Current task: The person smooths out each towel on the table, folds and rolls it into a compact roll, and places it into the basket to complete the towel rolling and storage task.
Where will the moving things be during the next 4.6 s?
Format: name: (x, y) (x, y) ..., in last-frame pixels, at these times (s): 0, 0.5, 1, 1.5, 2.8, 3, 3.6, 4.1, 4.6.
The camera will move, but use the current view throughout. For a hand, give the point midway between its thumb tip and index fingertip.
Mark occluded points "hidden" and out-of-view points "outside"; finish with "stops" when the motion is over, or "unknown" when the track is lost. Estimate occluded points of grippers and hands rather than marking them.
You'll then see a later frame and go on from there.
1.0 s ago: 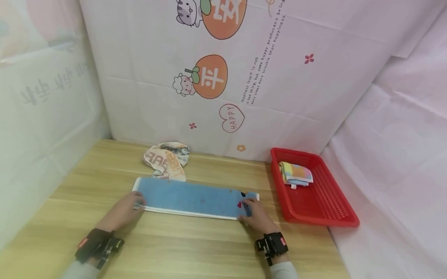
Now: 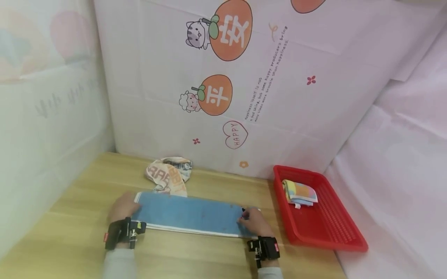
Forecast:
blue towel with cartoon face: (192, 215) (195, 216) (201, 216) (229, 215) (236, 216) (233, 216) (227, 209) (212, 198) (210, 199)
left hand: (140, 205) (151, 191) (188, 175) (235, 182) (237, 205) (229, 206) (217, 212) (206, 216) (208, 229)
right hand: (243, 221) (243, 220) (239, 211) (256, 203) (253, 209) (246, 216) (237, 213) (216, 219) (216, 219)

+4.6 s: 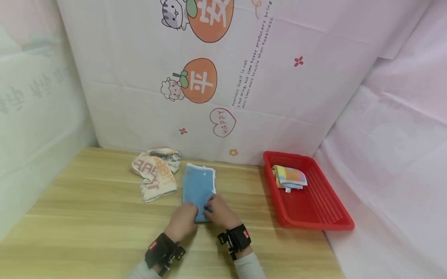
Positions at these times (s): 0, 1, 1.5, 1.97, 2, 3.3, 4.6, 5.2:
blue towel with cartoon face: (199, 191) (201, 193) (198, 192) (201, 195) (201, 195) (198, 201) (199, 212) (195, 208)

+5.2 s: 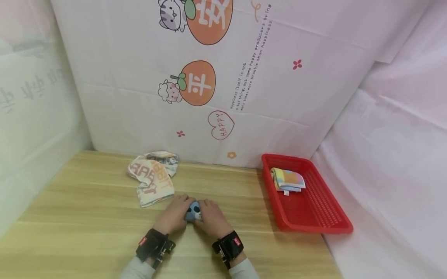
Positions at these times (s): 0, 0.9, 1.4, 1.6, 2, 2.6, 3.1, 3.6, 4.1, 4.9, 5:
blue towel with cartoon face: (193, 212) (212, 207) (293, 189) (307, 180) (299, 180) (288, 186) (290, 188) (295, 194) stops
RABBIT lettered towel: (154, 177) (154, 177) (154, 177) (154, 177) (154, 177) (154, 177) (154, 177) (154, 177) (154, 171) (187, 202) (191, 202)
left hand: (194, 211) (212, 205) (260, 192) (283, 203) (291, 216) (290, 216) (274, 205) (199, 187) (163, 190) (208, 187) (208, 190)
right hand: (200, 212) (219, 212) (293, 191) (309, 184) (305, 183) (290, 189) (293, 185) (288, 162) (236, 175) (201, 188) (205, 188)

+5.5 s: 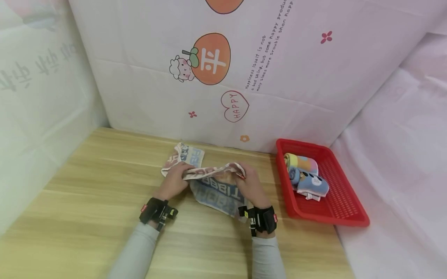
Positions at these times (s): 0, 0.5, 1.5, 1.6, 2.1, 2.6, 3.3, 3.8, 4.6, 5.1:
RABBIT lettered towel: (211, 184) (215, 183) (201, 198) (201, 197) (214, 165) (196, 181) (193, 196) (193, 197) (196, 201) (201, 189)
left hand: (195, 175) (188, 179) (161, 194) (157, 189) (152, 132) (136, 187) (160, 160) (153, 157) (155, 161) (158, 150)
right hand: (235, 170) (252, 171) (259, 220) (260, 216) (278, 153) (267, 201) (246, 200) (250, 199) (253, 181) (263, 167)

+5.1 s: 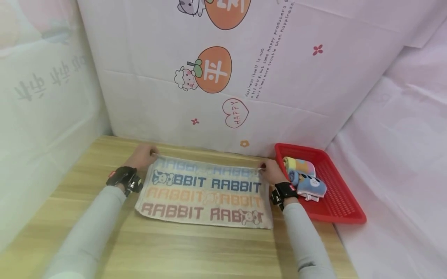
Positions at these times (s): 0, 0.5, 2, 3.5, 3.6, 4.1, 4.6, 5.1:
RABBIT lettered towel: (205, 192) (207, 193) (205, 201) (190, 182) (191, 181) (200, 183) (211, 183) (214, 182)
left hand: (162, 155) (158, 171) (155, 211) (138, 174) (140, 169) (178, 152) (227, 176) (237, 182)
right hand: (264, 170) (267, 190) (260, 209) (224, 192) (225, 192) (227, 183) (228, 175) (239, 179)

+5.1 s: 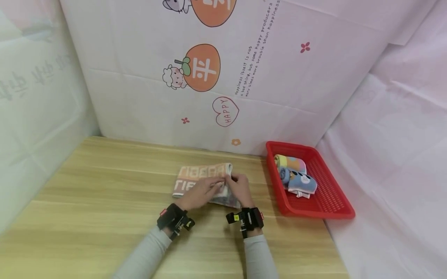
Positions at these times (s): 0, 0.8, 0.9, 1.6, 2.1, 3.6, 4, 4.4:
RABBIT lettered towel: (204, 181) (214, 187) (214, 188) (211, 191) (208, 188) (202, 180) (202, 180) (206, 180)
left hand: (227, 181) (203, 184) (201, 185) (194, 199) (201, 209) (206, 199) (203, 196) (201, 198)
right hand: (230, 178) (245, 189) (243, 186) (227, 190) (219, 179) (214, 198) (213, 199) (212, 195)

